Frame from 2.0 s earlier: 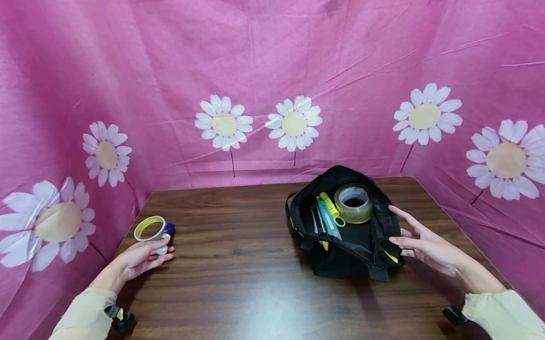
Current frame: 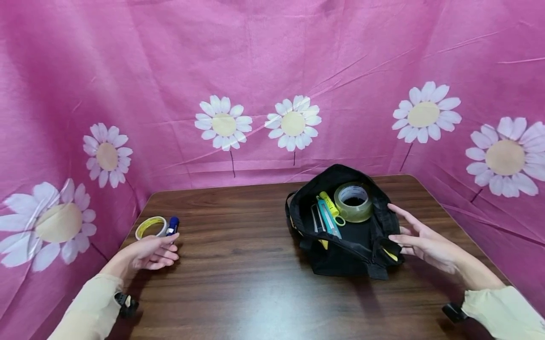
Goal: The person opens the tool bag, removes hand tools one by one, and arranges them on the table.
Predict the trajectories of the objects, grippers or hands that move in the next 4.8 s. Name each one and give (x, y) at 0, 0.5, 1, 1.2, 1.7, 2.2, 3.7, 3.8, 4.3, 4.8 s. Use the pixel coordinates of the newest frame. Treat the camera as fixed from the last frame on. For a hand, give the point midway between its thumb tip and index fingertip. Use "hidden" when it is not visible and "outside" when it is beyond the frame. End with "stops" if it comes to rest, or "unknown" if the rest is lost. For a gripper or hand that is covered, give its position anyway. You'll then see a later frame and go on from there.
silver and black utility knife: (318, 220) (318, 220) (318, 220) (318, 220) (318, 220) (318, 220) (323, 221) (325, 222) (327, 223) (331, 219)
left hand: (180, 246) (232, 218) (313, 189) (336, 184) (355, 185) (353, 194) (337, 212) (337, 213) stops

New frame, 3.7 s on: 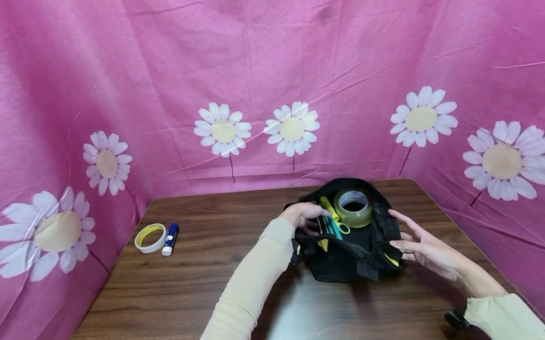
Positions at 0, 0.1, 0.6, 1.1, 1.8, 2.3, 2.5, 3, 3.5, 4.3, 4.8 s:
silver and black utility knife: (323, 226) (325, 226) (327, 227) (330, 223) (341, 214) (343, 199) (328, 192) (281, 197) (222, 237) (189, 250) (182, 246)
left hand: (337, 216) (337, 217) (337, 224) (338, 221) (353, 202) (352, 177) (338, 168) (288, 173) (224, 216) (194, 229) (188, 227)

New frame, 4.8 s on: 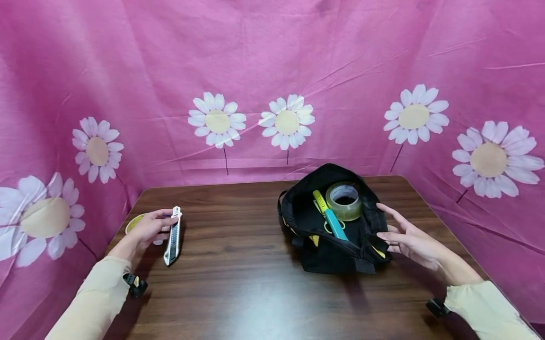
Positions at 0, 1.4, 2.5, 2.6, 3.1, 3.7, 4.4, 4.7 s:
left hand: (180, 218) (179, 218) (250, 178) (261, 177) (315, 176) (345, 181) (344, 198) (340, 204)

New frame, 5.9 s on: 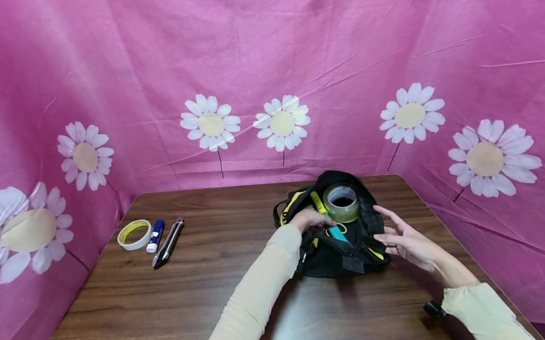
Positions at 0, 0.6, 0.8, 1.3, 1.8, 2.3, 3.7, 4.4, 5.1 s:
teal utility knife: (336, 230) (334, 230) (334, 230) (334, 226) (339, 223) (347, 210) (259, 194) (218, 210) (196, 231)
left hand: (337, 225) (337, 224) (338, 226) (340, 221) (342, 210) (354, 192) (263, 171) (219, 189) (204, 206)

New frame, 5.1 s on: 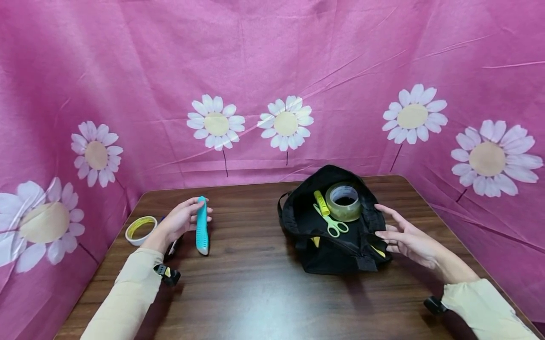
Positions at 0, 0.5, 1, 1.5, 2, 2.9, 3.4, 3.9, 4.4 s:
teal utility knife: (202, 227) (196, 230) (190, 233) (192, 237) (191, 239) stops
left hand: (209, 203) (200, 211) (197, 214) (196, 219) (195, 222) (193, 220) (209, 211) (245, 194) (286, 180)

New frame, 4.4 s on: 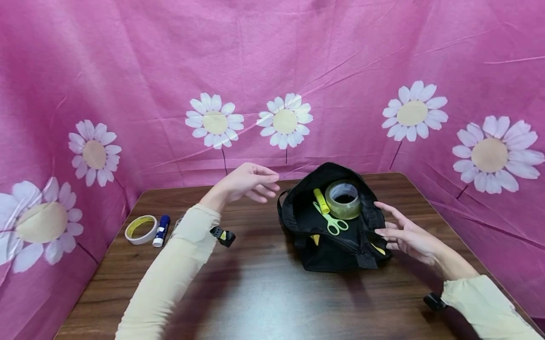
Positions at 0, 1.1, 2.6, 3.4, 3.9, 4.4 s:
left hand: (285, 178) (354, 184) (336, 198) (337, 201) (337, 205) (339, 210)

